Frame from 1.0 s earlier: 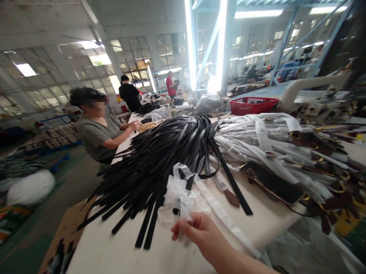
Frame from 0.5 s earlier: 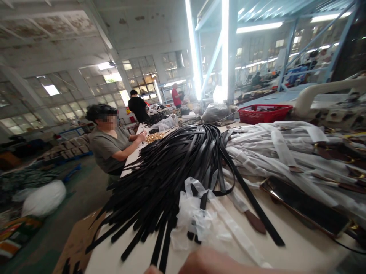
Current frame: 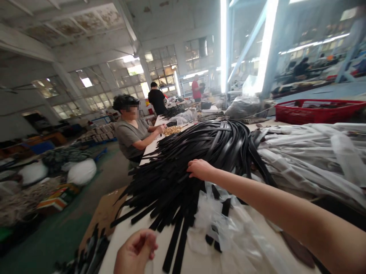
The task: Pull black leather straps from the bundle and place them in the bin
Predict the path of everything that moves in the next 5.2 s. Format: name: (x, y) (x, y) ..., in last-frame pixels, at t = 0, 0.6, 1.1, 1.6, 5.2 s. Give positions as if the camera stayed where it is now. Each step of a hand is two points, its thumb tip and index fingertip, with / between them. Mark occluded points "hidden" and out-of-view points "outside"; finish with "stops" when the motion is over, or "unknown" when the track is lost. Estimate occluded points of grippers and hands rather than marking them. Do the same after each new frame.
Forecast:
black leather strap: hidden (159, 231) (165, 242) (166, 247) outside
translucent plastic sleeve: (153, 257) (146, 248) (151, 258) (150, 261) hidden
left hand: (157, 230)/(155, 235) (153, 239)/(147, 227) (159, 253)/(151, 236) (158, 258)/(152, 244) unknown
right hand: (188, 176)/(189, 173) (171, 229)/(180, 228) (179, 237)/(187, 234) (182, 240)/(189, 238) outside

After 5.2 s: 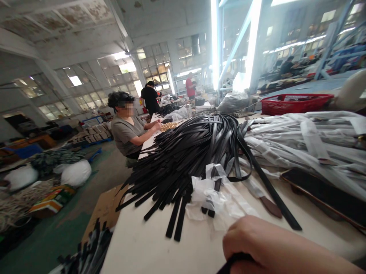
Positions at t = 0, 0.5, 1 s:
black leather strap: (228, 266) (215, 251) (205, 238)
right hand: (238, 271)/outside (221, 240)/(210, 231) (206, 218)/(209, 231)

